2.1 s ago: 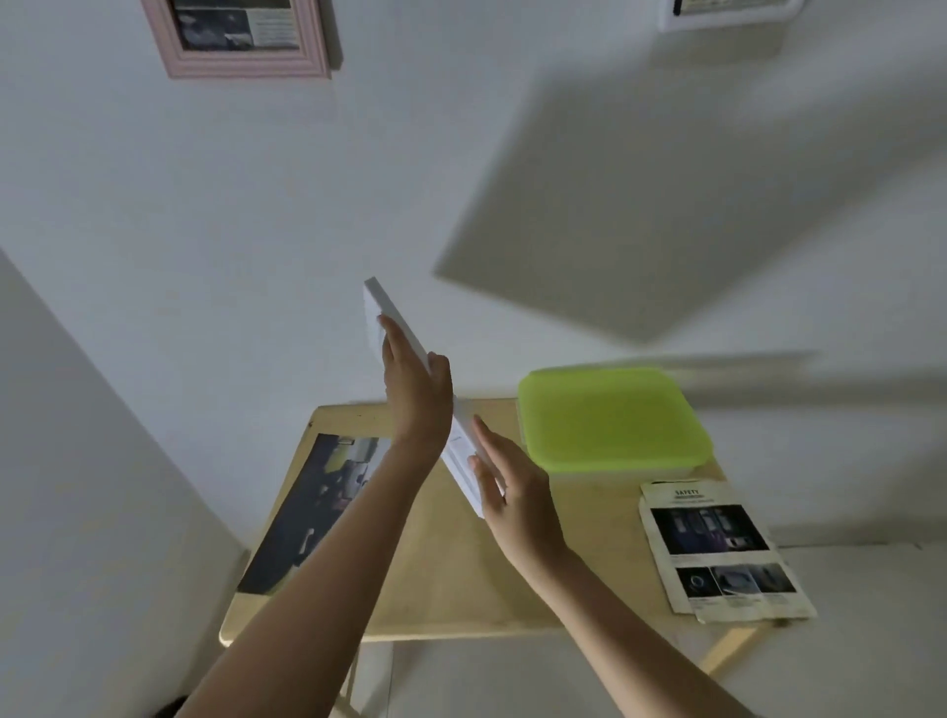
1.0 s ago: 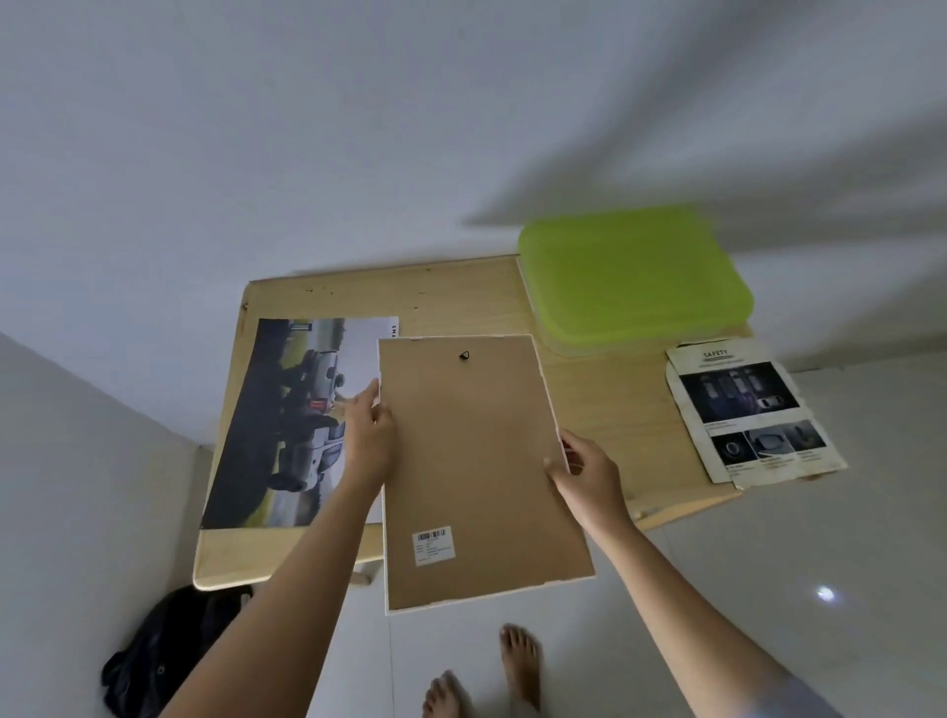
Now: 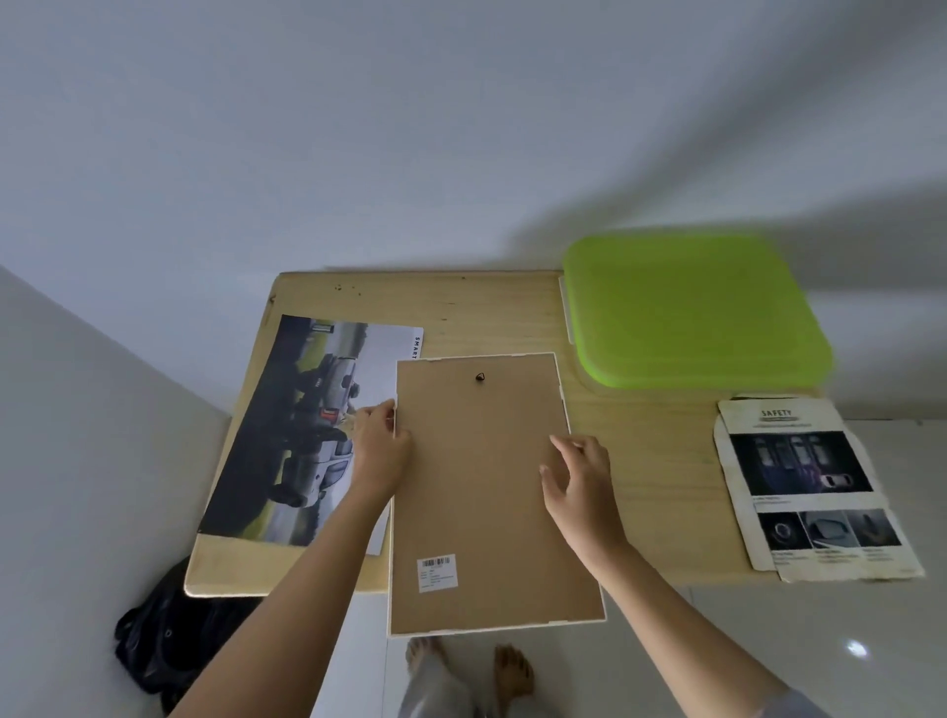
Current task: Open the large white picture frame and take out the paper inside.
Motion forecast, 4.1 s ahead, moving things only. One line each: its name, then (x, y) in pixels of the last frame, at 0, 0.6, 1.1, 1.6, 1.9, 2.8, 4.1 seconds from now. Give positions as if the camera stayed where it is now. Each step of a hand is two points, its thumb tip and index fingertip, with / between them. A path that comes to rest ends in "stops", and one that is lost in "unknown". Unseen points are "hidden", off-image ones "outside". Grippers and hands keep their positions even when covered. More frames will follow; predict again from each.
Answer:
large white picture frame: (488, 484) (492, 494) (489, 493) (495, 496) (496, 497) (498, 496) (463, 487)
brown backing board: (488, 484) (480, 483) (470, 479) (476, 483) (477, 482) (481, 480) (572, 487)
left hand: (401, 423)/(400, 405) (391, 359)/(395, 358) (384, 357)/(392, 357) (394, 357)/(400, 357) (397, 360)/(402, 359) (398, 359)/(402, 358) (467, 377)/(432, 330)
right hand: (547, 469)/(551, 440) (476, 381)/(470, 375) (481, 377)/(469, 371) (486, 380)/(475, 375) (486, 378)/(476, 373) (488, 370)/(481, 364) (645, 397)/(638, 380)

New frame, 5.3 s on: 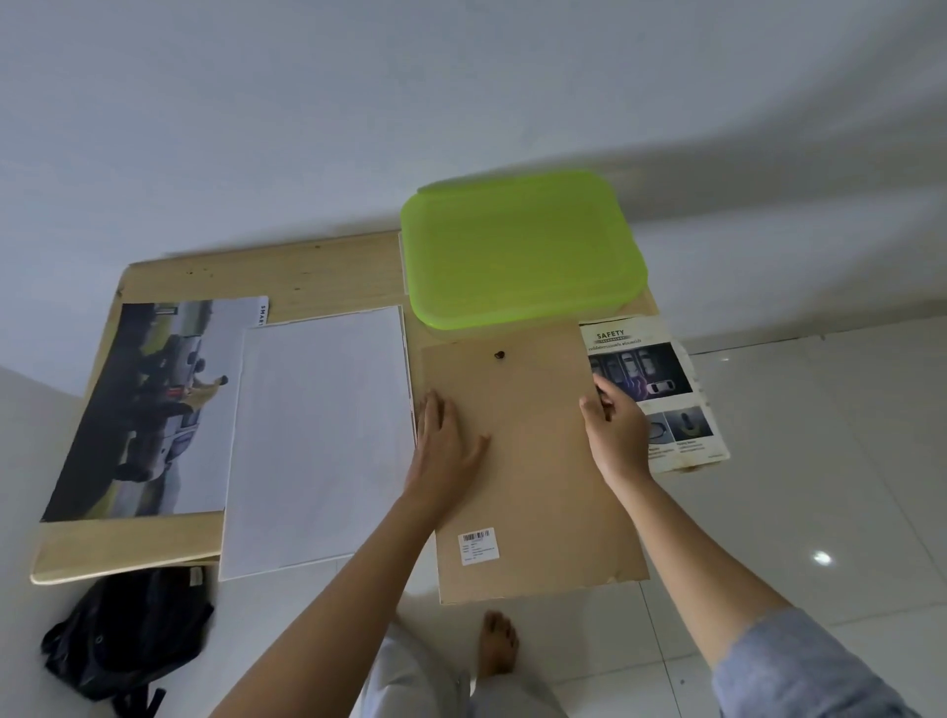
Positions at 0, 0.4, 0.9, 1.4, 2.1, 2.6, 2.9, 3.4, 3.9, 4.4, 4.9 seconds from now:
brown backing board: (522, 456) (501, 465) (497, 455) stops
white sheet of paper: (321, 435) (321, 435) (321, 435) (321, 435) (321, 435) (308, 429) (313, 427) (289, 385) (544, 408) (666, 437) (650, 430)
left hand: (485, 427)/(443, 392) (493, 436)/(446, 389) (495, 447)/(445, 392) (417, 413)/(395, 377) (237, 487)/(195, 451) (244, 485)/(197, 450) (243, 485)/(196, 450) (234, 461)/(191, 428) (495, 442)/(441, 396) (637, 461)/(586, 406) (634, 450)/(585, 401)
right hand: (585, 396)/(595, 373) (546, 418)/(567, 384) (538, 437)/(550, 407) (498, 422)/(505, 389) (314, 480)/(369, 440) (343, 457)/(367, 433) (367, 444)/(368, 413) (361, 411)/(340, 363) (645, 420)/(632, 369) (773, 445)/(758, 412) (696, 437)/(679, 405)

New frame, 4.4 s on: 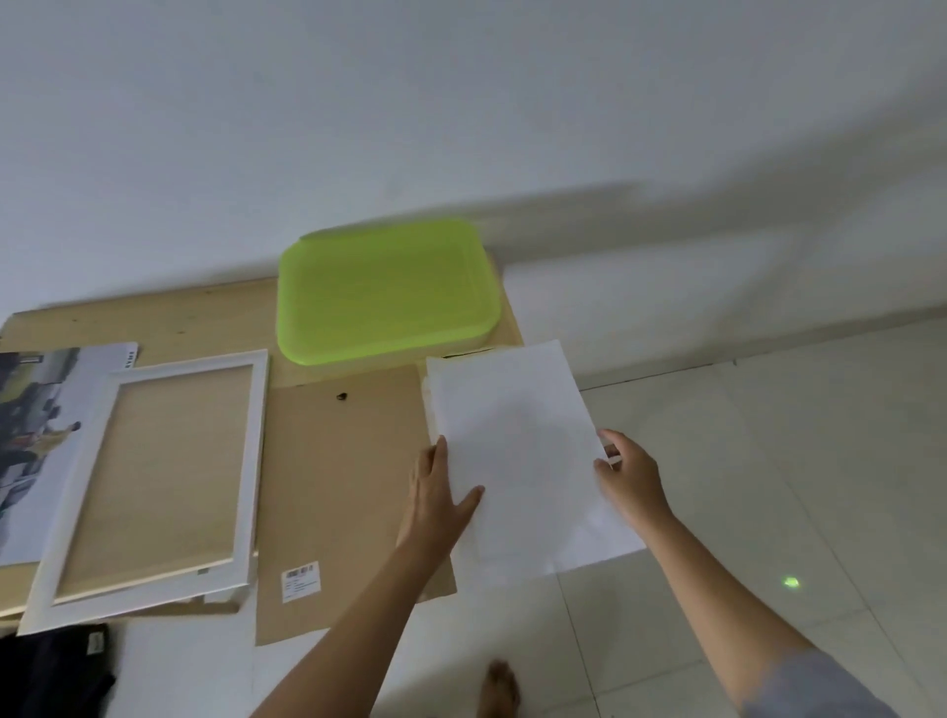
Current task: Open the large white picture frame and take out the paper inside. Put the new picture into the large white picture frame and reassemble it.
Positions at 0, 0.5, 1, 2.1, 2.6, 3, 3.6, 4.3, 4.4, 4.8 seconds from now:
printed car picture: (41, 447) (41, 447) (41, 447) (41, 447) (62, 452) (23, 462) outside outside outside (129, 453)
left hand: (481, 484)/(438, 435) (480, 474)/(440, 430) (477, 476)/(439, 430) (147, 463)/(154, 447) outside outside outside outside outside outside
right hand: (601, 461)/(593, 432) (536, 458)/(525, 429) (519, 460)/(510, 431) (265, 442)/(260, 425) (62, 504)/(74, 471) (62, 498)/(76, 466) outside/(14, 431) outside/(28, 409) (18, 433)/(42, 413) (162, 451)/(195, 416)

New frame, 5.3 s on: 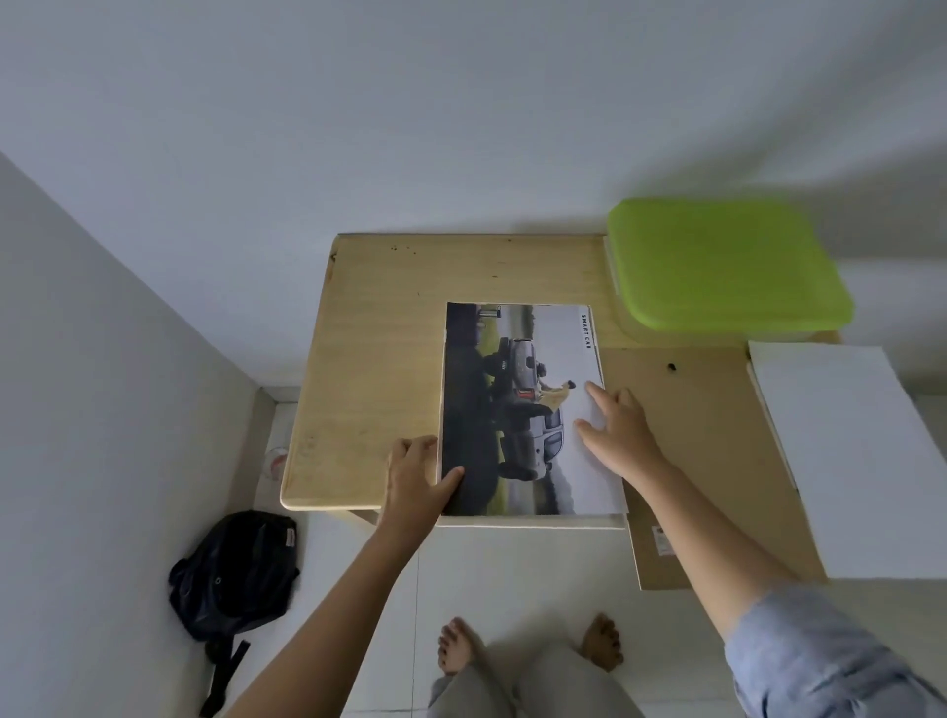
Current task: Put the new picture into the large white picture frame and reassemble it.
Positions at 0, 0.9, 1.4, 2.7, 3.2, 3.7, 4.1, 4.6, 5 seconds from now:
large white picture frame: (527, 412) (527, 412) (527, 412) (527, 412) (527, 412) (527, 412) (527, 412) (487, 398) (488, 396)
brown backing board: (707, 456) (707, 456) (706, 463) (513, 391) (497, 411) (492, 407) (489, 403) stops
printed car picture: (525, 407) (493, 402) (493, 402) (493, 402) (493, 402) (493, 402) hidden hidden hidden
left hand: (460, 462)/(435, 436) (564, 431)/(545, 391) (663, 477)/(619, 440) (467, 385)/(427, 358) (445, 408)/(421, 375) (463, 409)/(416, 372) (458, 401)/(414, 368) (450, 425)/(408, 375) (451, 471)/(408, 391)
right hand: (578, 416)/(589, 378) (671, 423)/(682, 393) (760, 470)/(768, 450) (573, 379)/(580, 359) (557, 400)/(572, 379) (547, 397)/(568, 374) (542, 396)/(561, 371) (537, 425)/(570, 379) (537, 461)/(567, 394)

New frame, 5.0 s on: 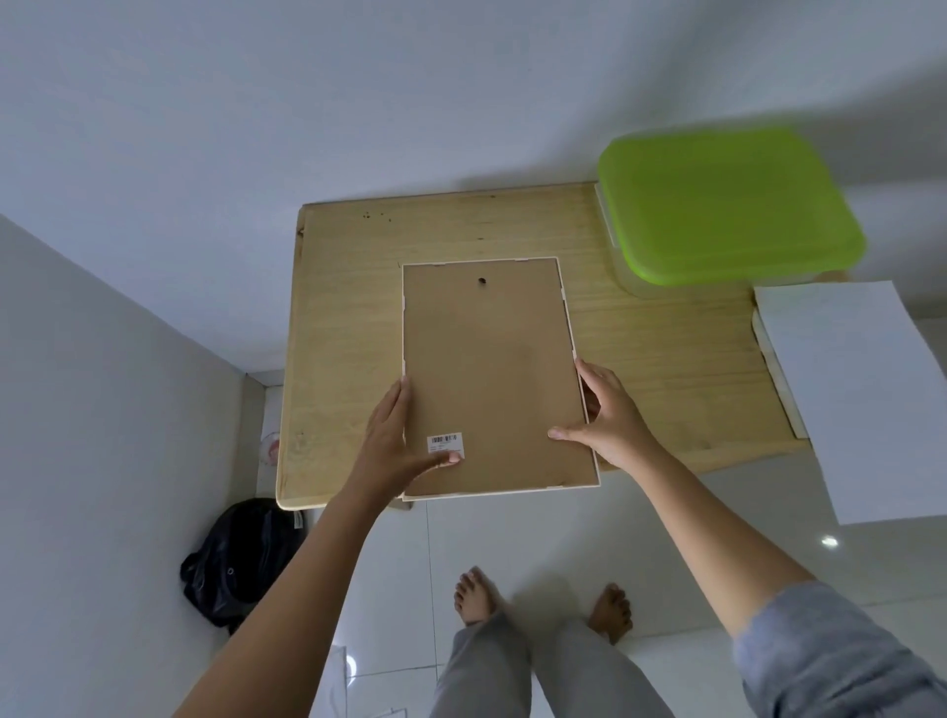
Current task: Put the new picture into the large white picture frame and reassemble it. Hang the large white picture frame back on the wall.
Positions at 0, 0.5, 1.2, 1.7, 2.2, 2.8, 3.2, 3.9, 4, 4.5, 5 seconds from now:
large white picture frame: (491, 372) (491, 367) (491, 367) (502, 352) (505, 257) (429, 191) (431, 185) hidden hidden hidden hidden
brown backing board: (491, 372) (491, 367) (491, 367) (502, 352) (504, 257) hidden hidden hidden hidden hidden hidden
printed car picture: hidden hidden hidden hidden hidden (428, 185) (429, 187) outside hidden hidden hidden
left hand: (459, 454)/(403, 372) (464, 430)/(425, 377) (470, 431)/(428, 379) (473, 421)/(433, 373) (541, 191)/(503, 139) (377, 174)/(292, 117) (259, 111)/(212, 62) unknown
right hand: (548, 434)/(574, 359) (520, 412)/(547, 389) (549, 418)/(589, 381) (579, 382)/(572, 358) (588, 289)/(592, 247) (480, 314)/(472, 268) (574, 192)/(576, 152) unknown

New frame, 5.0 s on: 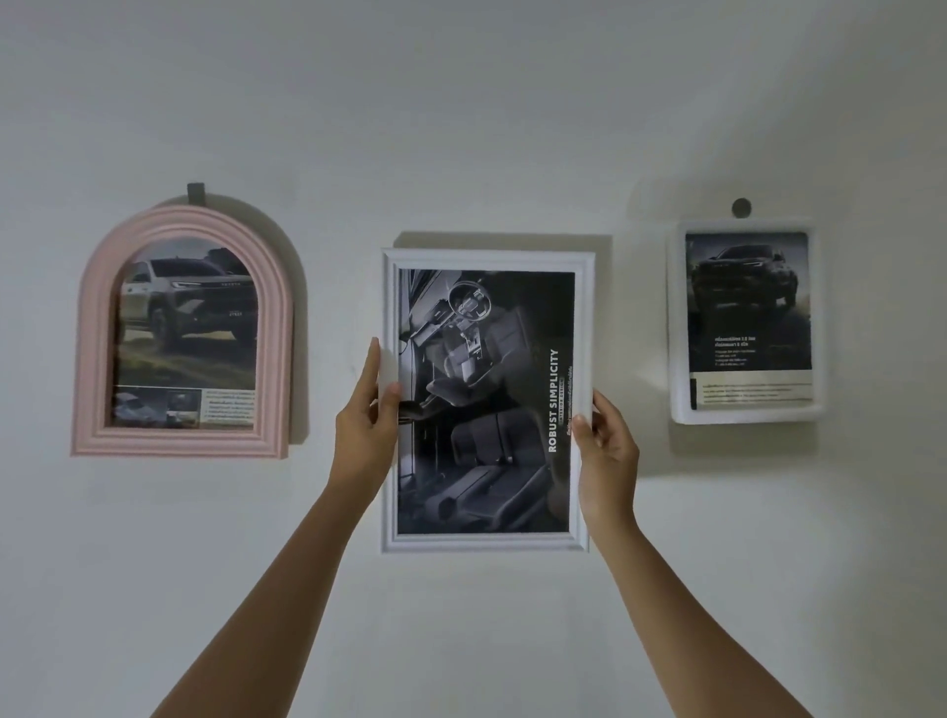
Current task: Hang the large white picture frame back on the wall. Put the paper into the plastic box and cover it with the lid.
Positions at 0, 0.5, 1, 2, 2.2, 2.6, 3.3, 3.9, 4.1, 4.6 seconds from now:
large white picture frame: (487, 400) (482, 423) (481, 414) (483, 412) (481, 412) (481, 412) (481, 412) (481, 412) (481, 412) hidden
printed car picture: (487, 400) (482, 423) (481, 414) (483, 412) (481, 412) (481, 412) (481, 412) (481, 412) (481, 412) hidden
left hand: (396, 382)/(375, 335) (394, 404)/(368, 361) (399, 426)/(368, 383) (404, 463)/(370, 416) (397, 518)/(365, 469) outside outside outside outside outside
right hand: (575, 417)/(586, 388) (569, 440)/(585, 410) (572, 455)/(582, 424) (575, 461)/(582, 431) (604, 499)/(608, 469) outside outside outside outside outside

